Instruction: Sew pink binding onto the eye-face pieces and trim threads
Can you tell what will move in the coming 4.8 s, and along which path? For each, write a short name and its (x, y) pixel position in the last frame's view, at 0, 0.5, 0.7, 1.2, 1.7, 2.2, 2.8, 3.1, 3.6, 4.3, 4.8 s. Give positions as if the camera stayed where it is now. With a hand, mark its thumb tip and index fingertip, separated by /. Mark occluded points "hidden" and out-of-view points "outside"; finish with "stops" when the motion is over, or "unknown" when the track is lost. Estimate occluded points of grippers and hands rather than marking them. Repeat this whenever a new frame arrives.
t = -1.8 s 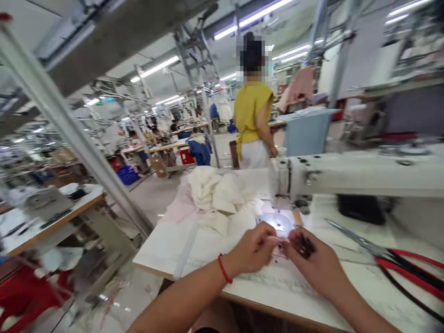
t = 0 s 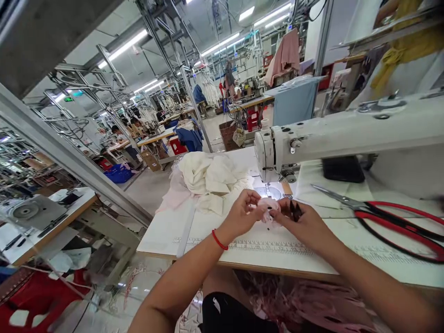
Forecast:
pink eye-face fabric piece: (268, 209) (266, 206) (272, 206) (266, 208) (267, 204) (271, 214) (266, 215) (266, 222) (274, 230) (273, 224) (276, 228)
small black thread snips: (295, 210) (293, 208) (306, 198) (302, 214) (303, 215) (303, 214) (290, 227) (288, 226) (304, 217) (304, 214) (305, 217)
left hand: (273, 208)/(263, 204) (261, 197)/(259, 206) (270, 209)/(264, 213) (262, 195)/(259, 203) (273, 209)/(267, 213) (272, 215)/(272, 219) (278, 216)/(270, 212) (273, 210)/(271, 213) (274, 217)/(272, 221) (263, 211)/(267, 213) (267, 216)/(272, 217)
right hand: (265, 209)/(273, 212) (271, 204)/(283, 213) (273, 195)/(278, 196) (270, 209)/(279, 213) (271, 203)/(278, 215) (273, 207)/(286, 220) (274, 215)/(275, 213) (277, 219)/(272, 213) (277, 210)/(277, 218) (269, 211)/(276, 213) (272, 213)/(275, 218)

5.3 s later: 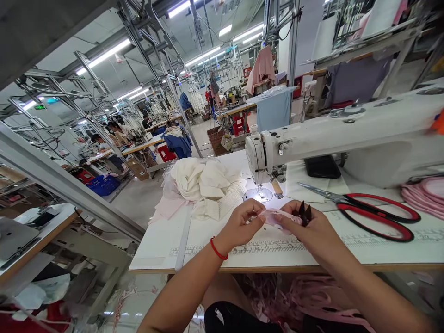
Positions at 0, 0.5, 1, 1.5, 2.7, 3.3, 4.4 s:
pink eye-face fabric piece: (277, 219) (262, 228) (276, 241) (293, 269) (321, 302) outside (316, 281)
small black thread snips: (305, 215) (293, 223) (305, 236) (340, 262) (368, 310) (406, 321) (403, 311)
left hand: (270, 215)/(258, 219) (267, 210)/(261, 211) (281, 234)/(272, 233) (277, 251)/(269, 251) (327, 284)/(303, 275) (345, 298)/(315, 290) (312, 257)/(298, 266)
right hand: (272, 211)/(287, 219) (261, 229)/(267, 218) (276, 237)/(285, 239) (296, 252)/(310, 262) (314, 284)/(310, 286) (335, 296)/(321, 288) (341, 295)/(334, 295)

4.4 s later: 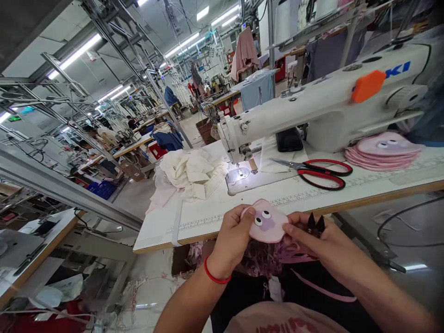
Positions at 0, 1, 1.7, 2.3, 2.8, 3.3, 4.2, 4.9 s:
pink eye-face fabric piece: (267, 222) (260, 222) (266, 226) (273, 223) (273, 229) (283, 227) (278, 227) (276, 223)
small black thread snips: (316, 227) (313, 243) (322, 238) (323, 230) (321, 219) (338, 229) hidden (336, 238)
left hand: (259, 204)/(258, 217) (282, 225)/(272, 222) (293, 232)/(277, 225) (265, 211)/(265, 212) (258, 214)/(267, 213) (273, 228)/(271, 212) (268, 220)/(272, 210) (263, 214)/(265, 207)
right hand: (278, 225)/(282, 231) (277, 231)/(277, 239) (281, 235)/(286, 244) (285, 232)/(288, 236) (285, 213)/(284, 216) (297, 217)/(297, 220) unknown

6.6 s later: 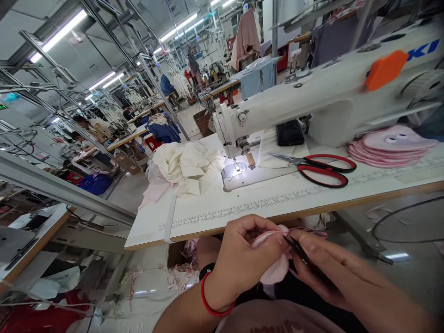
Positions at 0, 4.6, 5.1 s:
pink eye-face fabric piece: (273, 256) (283, 261) (286, 275)
small black thread snips: (300, 253) (302, 249) (312, 261)
left hand: (300, 241)/(284, 236) (306, 235)/(290, 234) (311, 251)/(291, 247)
right hand: (307, 239)/(282, 238) (298, 236)/(299, 270) (305, 235)/(303, 266)

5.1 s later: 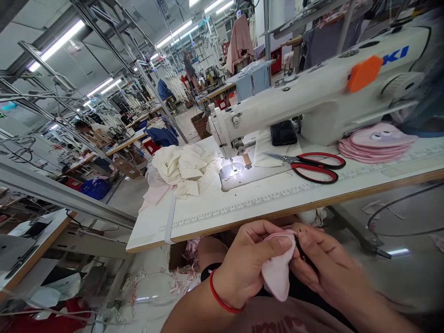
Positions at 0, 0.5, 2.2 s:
left hand: (298, 240)/(283, 240) (293, 238)/(284, 242) (292, 231)/(286, 235)
right hand: (294, 227)/(296, 257) (326, 222)/(324, 259) unknown

